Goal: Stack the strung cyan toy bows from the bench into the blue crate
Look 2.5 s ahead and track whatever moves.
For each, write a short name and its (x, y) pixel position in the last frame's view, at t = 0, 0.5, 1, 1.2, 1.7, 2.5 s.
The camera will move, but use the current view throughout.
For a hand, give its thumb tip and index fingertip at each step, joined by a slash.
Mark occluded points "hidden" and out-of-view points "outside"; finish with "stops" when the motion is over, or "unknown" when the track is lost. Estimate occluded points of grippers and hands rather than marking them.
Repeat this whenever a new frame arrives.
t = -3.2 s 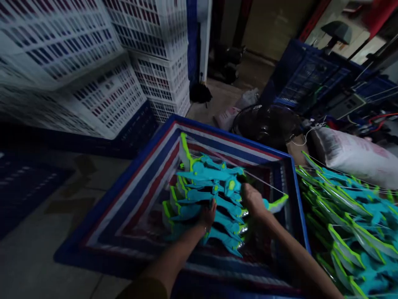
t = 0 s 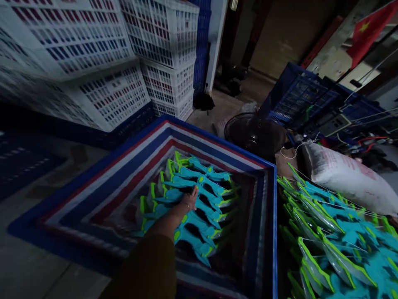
cyan toy bow with green tips: hidden hidden (240, 189) (215, 175) (216, 178) (207, 177)

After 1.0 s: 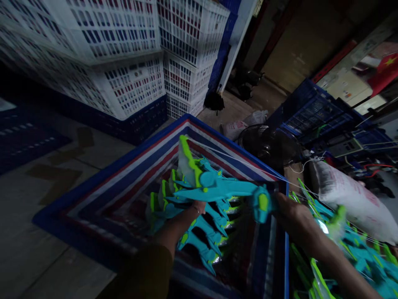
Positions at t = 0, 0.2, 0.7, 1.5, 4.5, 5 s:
cyan toy bow with green tips: (262, 202) (233, 182) (228, 184) (223, 183) hidden (217, 184)
cyan toy bow with green tips: hidden hidden hidden hidden outside (284, 274)
right hand: (265, 205)/(267, 198) (240, 190)/(241, 186) (229, 188)/(230, 185) (227, 189)/(228, 184) outside unknown

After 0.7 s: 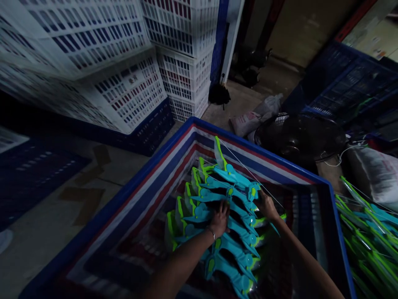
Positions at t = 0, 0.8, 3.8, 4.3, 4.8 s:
cyan toy bow with green tips: (252, 193) (249, 197) hidden (239, 193) hidden
cyan toy bow with green tips: hidden hidden outside outside (249, 197)
right hand: (254, 199)/(254, 194) (256, 208)/(255, 199) outside unknown

